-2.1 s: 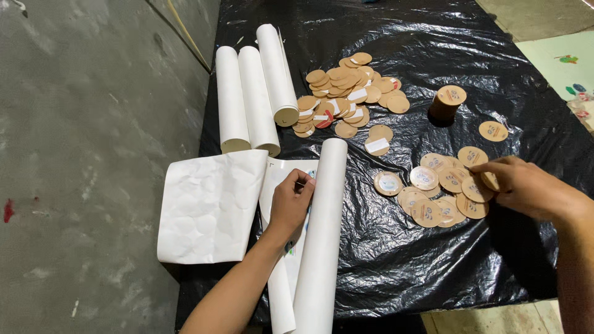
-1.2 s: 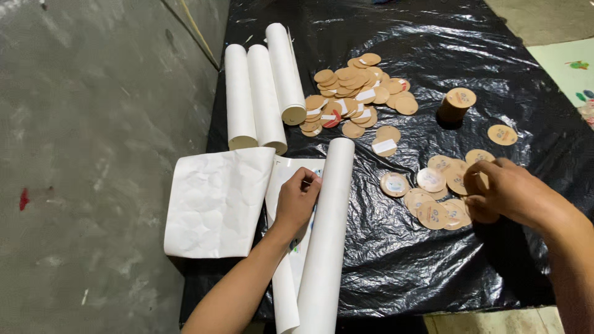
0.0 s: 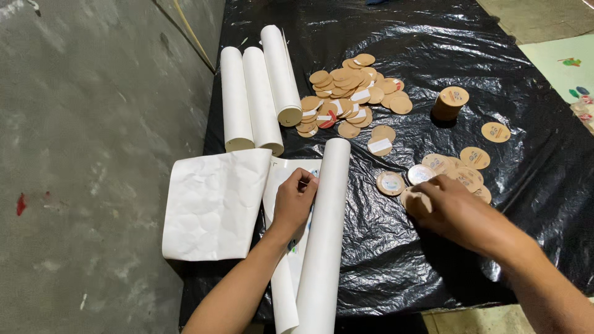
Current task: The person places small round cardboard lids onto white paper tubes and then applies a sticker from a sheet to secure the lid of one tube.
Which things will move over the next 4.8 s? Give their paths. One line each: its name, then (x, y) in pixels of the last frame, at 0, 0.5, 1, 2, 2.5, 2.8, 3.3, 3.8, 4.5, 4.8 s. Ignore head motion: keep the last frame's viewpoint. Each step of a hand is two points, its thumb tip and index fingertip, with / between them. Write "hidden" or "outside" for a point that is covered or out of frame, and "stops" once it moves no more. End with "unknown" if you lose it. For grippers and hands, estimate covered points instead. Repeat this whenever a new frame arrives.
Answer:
bunch of cardboard lids: (419, 204) (414, 198) (404, 196) (421, 174) (419, 182) (439, 157) (451, 133) (453, 132) stops
cardboard lid with shiny sticker: (420, 174) (420, 174) (403, 172) (381, 185) stops
right hand: (408, 211)/(414, 200) (421, 202)/(418, 195) (407, 215)/(402, 190) (422, 190)/(413, 170) (427, 197)/(412, 180) (441, 182)/(424, 160) (454, 151)/(440, 128) (453, 139)/(454, 120) (474, 140)/(472, 122) (475, 140)/(473, 128)

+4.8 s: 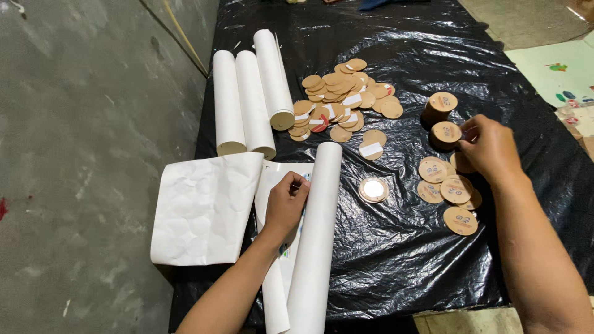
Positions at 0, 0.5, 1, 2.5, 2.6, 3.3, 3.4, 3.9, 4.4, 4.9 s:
bunch of cardboard lids: hidden (462, 161) (457, 161) (440, 159) (443, 159) (440, 169) (439, 172) (450, 158) (453, 126) (447, 125)
right hand: (465, 144)/(462, 132) (457, 158)/(466, 160) (450, 169)/(459, 164) (433, 179)/(435, 156) (433, 181)/(441, 156) (435, 187)/(429, 173) (433, 178)/(427, 176) (447, 180)/(438, 156) (449, 140)/(449, 119) (433, 135)/(461, 98)

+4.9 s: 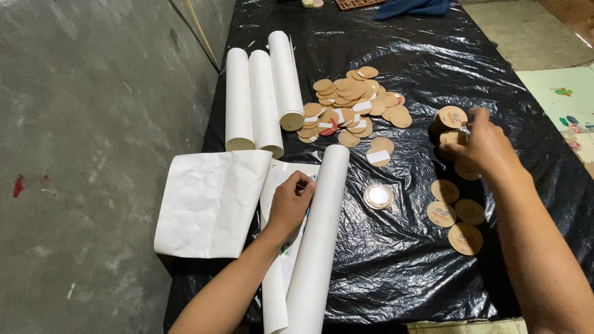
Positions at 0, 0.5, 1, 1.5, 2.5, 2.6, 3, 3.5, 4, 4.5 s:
bunch of cardboard lids: hidden hidden hidden (471, 174) (439, 195) (442, 194) (446, 197) (461, 188) (472, 196) (452, 212)
right hand: (443, 148)/(473, 113) (441, 130)/(481, 95) (450, 121)/(466, 102) (464, 182)/(479, 181) (455, 207)/(424, 189) (458, 205)/(429, 186) (456, 207)/(426, 193) (461, 210)/(451, 188) (471, 205)/(459, 196) (448, 224)/(443, 207)

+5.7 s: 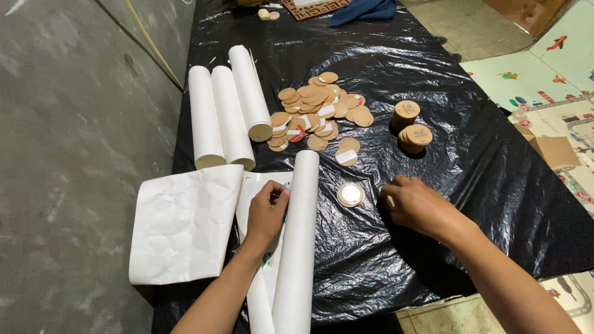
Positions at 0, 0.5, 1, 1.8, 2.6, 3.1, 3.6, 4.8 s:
bunch of cardboard lids: (390, 199) (425, 132) (415, 127) (403, 107) (409, 107) stops
cardboard lid with shiny sticker: (351, 194) (351, 194) (351, 194) (351, 194) (351, 194) (351, 194) (344, 190) (419, 170)
right hand: (394, 216)/(385, 201) (423, 148)/(419, 128) (416, 138)/(412, 125) (400, 116)/(395, 99) (400, 137)/(433, 130) (399, 138)/(422, 130) (349, 204)/(334, 190) (403, 131)/(445, 115)

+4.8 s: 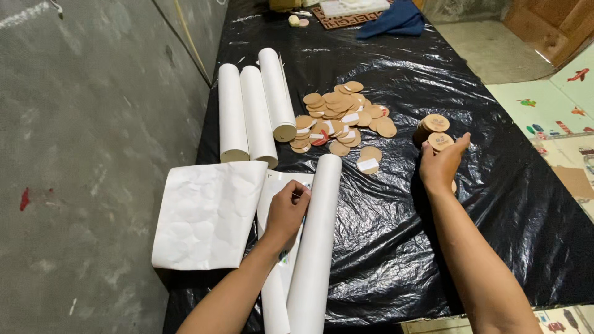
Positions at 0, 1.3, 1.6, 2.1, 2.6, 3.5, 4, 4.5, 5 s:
rolled sticker sheet: (304, 250) (304, 250) (304, 250) (304, 250) (304, 250) (304, 250) (310, 248) (320, 255) (322, 253)
left hand: (307, 193)/(307, 196) (308, 194)/(307, 196) (309, 194)/(307, 197) (307, 193)/(307, 196) (308, 194)/(308, 197) (308, 193)/(308, 196) (321, 206)/(318, 195) (307, 197)/(312, 188) (308, 207)/(285, 177)
right hand: (426, 145)/(471, 133) (421, 147)/(471, 132) (424, 149)/(473, 131) (419, 149)/(465, 129) (425, 151)/(462, 140) (444, 151)/(438, 145) (381, 158)/(387, 146) (352, 208)/(337, 192) (349, 221)/(346, 211)

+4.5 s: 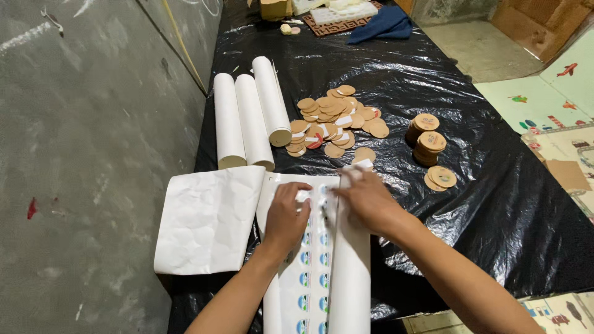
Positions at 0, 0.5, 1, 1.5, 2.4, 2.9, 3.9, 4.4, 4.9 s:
rolled sticker sheet: (320, 255) (322, 253) (332, 248) (326, 244) stops
round blue-green sticker: hidden (308, 250) (308, 250) (308, 250) (308, 250) (313, 230) (307, 233) (310, 233) (303, 230)
left hand: (305, 198)/(309, 189) (307, 208)/(283, 180) (306, 208)/(297, 200) (299, 192)/(292, 184) (302, 232)/(305, 209) (305, 234)/(309, 213) (305, 235)/(308, 211) (305, 233)/(309, 211) (304, 230)/(306, 208)
right hand: (349, 207)/(335, 193) (347, 220)/(344, 210) (358, 193)/(363, 197) (307, 243)/(319, 237) (317, 226)/(322, 227) (309, 240)/(316, 238) (305, 248)/(317, 235) (312, 239)/(322, 240) (318, 230)/(313, 228)

